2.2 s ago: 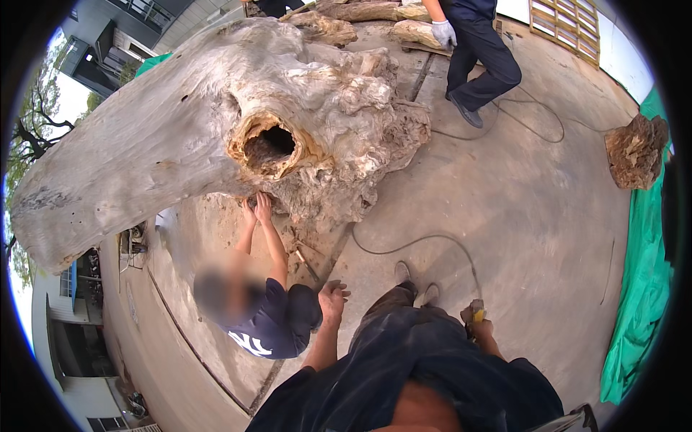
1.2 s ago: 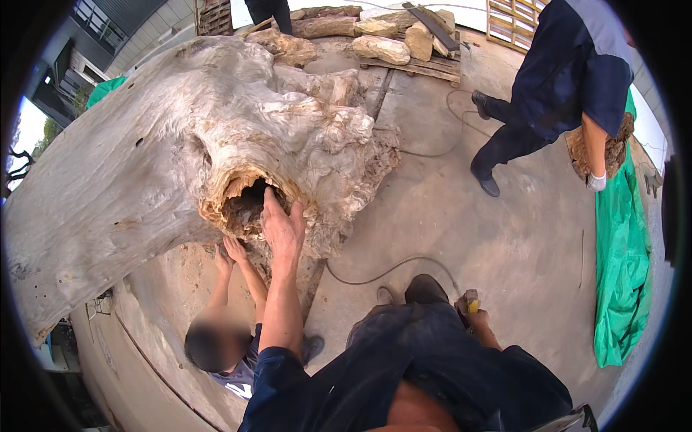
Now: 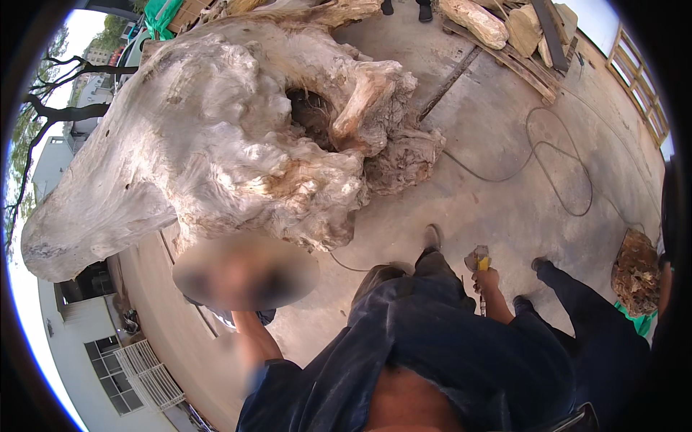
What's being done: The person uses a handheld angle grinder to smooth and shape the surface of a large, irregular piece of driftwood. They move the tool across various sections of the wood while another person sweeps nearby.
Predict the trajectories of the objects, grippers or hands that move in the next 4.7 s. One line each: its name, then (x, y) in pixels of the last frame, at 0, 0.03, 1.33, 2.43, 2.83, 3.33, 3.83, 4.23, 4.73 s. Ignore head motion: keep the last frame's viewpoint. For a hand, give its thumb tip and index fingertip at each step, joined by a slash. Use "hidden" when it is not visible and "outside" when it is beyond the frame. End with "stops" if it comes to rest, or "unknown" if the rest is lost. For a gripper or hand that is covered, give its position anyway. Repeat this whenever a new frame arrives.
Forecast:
yellow angle grinder with red brush head: (482, 261) (481, 265) (480, 242) (483, 183) (488, 174) (470, 164) (480, 188) (482, 186) (473, 160)
left hand: (232, 255)/(221, 268) (231, 254)/(220, 265) (239, 247)/(230, 244) (240, 177)/(220, 172) (253, 189)/(230, 183) (219, 180)/(197, 169) (200, 151)/(173, 136) (196, 104)/(173, 95) (314, 130)/(303, 109)
right hand: (474, 277)/(476, 275) (474, 277)/(476, 275) (473, 253)/(482, 253) (484, 197)/(486, 197) (492, 189)/(493, 188) (469, 181)/(477, 181) (477, 199)/(485, 196) (480, 203)/(484, 203) (472, 177)/(474, 174)

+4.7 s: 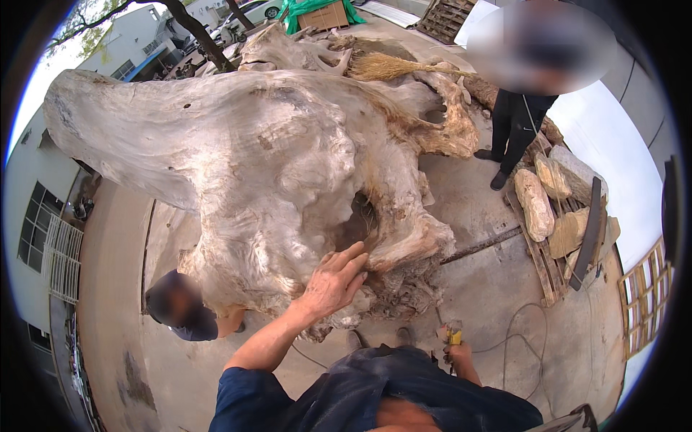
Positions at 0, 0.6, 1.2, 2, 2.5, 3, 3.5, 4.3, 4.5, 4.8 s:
yellow angle grinder with red brush head: (454, 336) (454, 295) (448, 301) (442, 284) (445, 271) (428, 278) (437, 279) (425, 286) (423, 288) (406, 291)
left hand: (360, 276)/(364, 254) (348, 322)/(354, 311) (359, 336)/(363, 323) (239, 286)/(207, 267) (247, 271)/(238, 256) (260, 271)/(251, 259) (362, 307)/(360, 294) (428, 298)/(418, 295) (425, 299)/(415, 294) (414, 303)/(405, 296)
right hand: (445, 349)/(448, 346) (447, 313)/(450, 306) (441, 319)/(443, 312) (434, 299)/(438, 294) (436, 283)/(439, 281) (421, 292)/(424, 286) (428, 290)/(431, 286) (420, 298)/(421, 292) (417, 300)/(419, 293) (404, 306)/(406, 298)

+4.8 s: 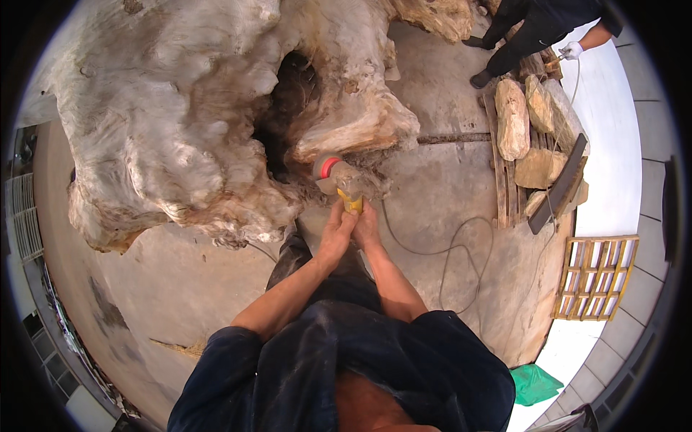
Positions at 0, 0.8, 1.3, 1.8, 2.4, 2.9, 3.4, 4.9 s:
yellow angle grinder with red brush head: (347, 190) (348, 191) (342, 196) (345, 196) (354, 202) (373, 187) (381, 197) (469, 182)
left hand: (356, 211)/(346, 195) (350, 204)/(354, 196) (341, 207)/(361, 204) (345, 208)/(366, 205) (357, 217)/(372, 212) (351, 257)/(353, 250) (335, 258)/(337, 238) (403, 226)/(399, 219)
right hand: (343, 209)/(347, 197) (347, 203)/(354, 196) (347, 209)/(355, 197) (349, 211)/(358, 199) (359, 218)/(366, 202) (370, 212)/(371, 200) (375, 225)/(377, 210) (463, 204)/(464, 197)

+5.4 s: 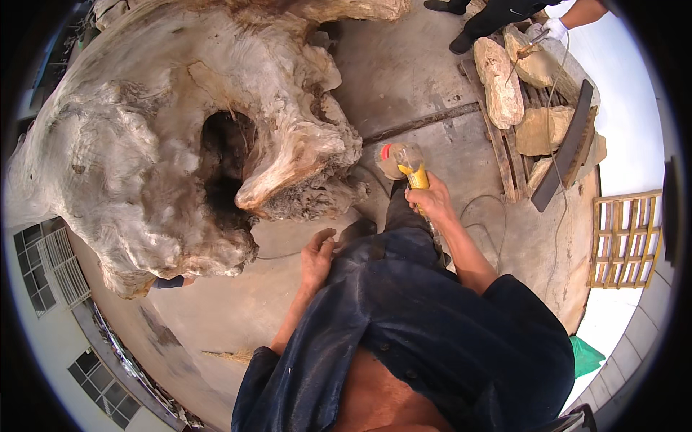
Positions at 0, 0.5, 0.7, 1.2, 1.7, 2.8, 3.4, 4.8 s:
yellow angle grinder with red brush head: (412, 171) (421, 142) (422, 134) (413, 132) (400, 130) (357, 110) (333, 54) (254, 3)
left hand: (330, 239)/(330, 230) (332, 181)/(331, 165) (358, 196)/(359, 184) (365, 182)/(361, 169) (370, 210)/(368, 202) (333, 195)/(335, 185) (360, 157)/(359, 151) (287, 90)/(276, 90)
right hand: (409, 193)/(410, 184) (428, 161)/(427, 157) (429, 153)/(428, 149) (420, 149)/(414, 145) (414, 143)/(412, 137) (364, 133)/(357, 120) (347, 68)/(338, 64) (274, 6)/(263, 5)

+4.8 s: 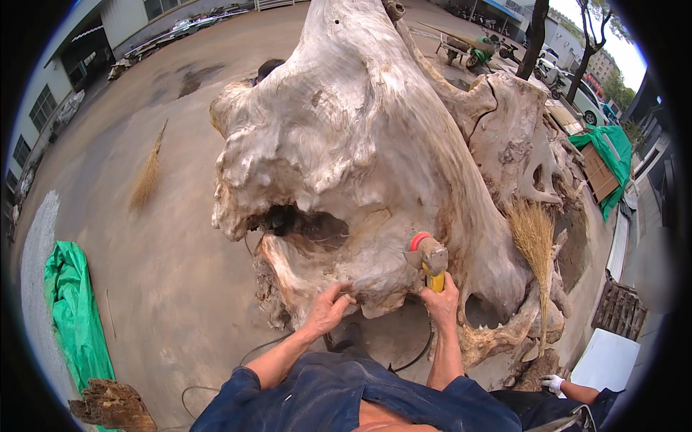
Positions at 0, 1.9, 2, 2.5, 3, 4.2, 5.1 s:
yellow angle grinder with red brush head: (434, 269) (335, 179) (330, 173) (334, 130) (341, 130) (360, 164) (366, 212)
left hand: (347, 298)/(351, 286) (313, 204)/(339, 197) (305, 196)/(334, 197) (313, 148)/(341, 158) (323, 148)/(349, 156) (307, 155)/(316, 142) (316, 140)/(317, 134)
right hand: (425, 288)/(431, 276) (318, 199)/(341, 181) (311, 194)/(334, 179) (315, 145)/(334, 137) (324, 145)/(342, 135) (332, 183)/(361, 176) (335, 229)/(365, 223)

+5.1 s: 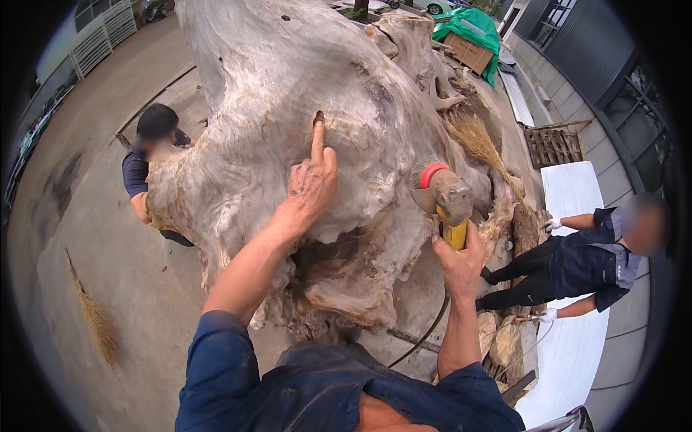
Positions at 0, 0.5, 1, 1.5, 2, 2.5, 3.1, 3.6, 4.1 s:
yellow angle grinder with red brush head: (452, 210) (435, 187) (395, 151) (397, 118) (397, 118) (412, 135) (414, 144) (410, 133) (407, 123)
left hand: (320, 169)/(320, 162) (428, 227)/(429, 206) (405, 174)/(413, 162) (406, 132)/(420, 129) (408, 126)/(423, 132) (425, 137)/(437, 158) (438, 160)/(428, 171) (429, 146)/(420, 152) (422, 138)/(418, 143)
right hand: (439, 238)/(453, 218) (427, 213)/(441, 192) (407, 172)/(414, 149) (410, 132)/(420, 131) (405, 132)/(418, 130) (418, 147)/(423, 149) (418, 172)/(421, 166) (418, 160)/(418, 157) (414, 148)/(415, 144)

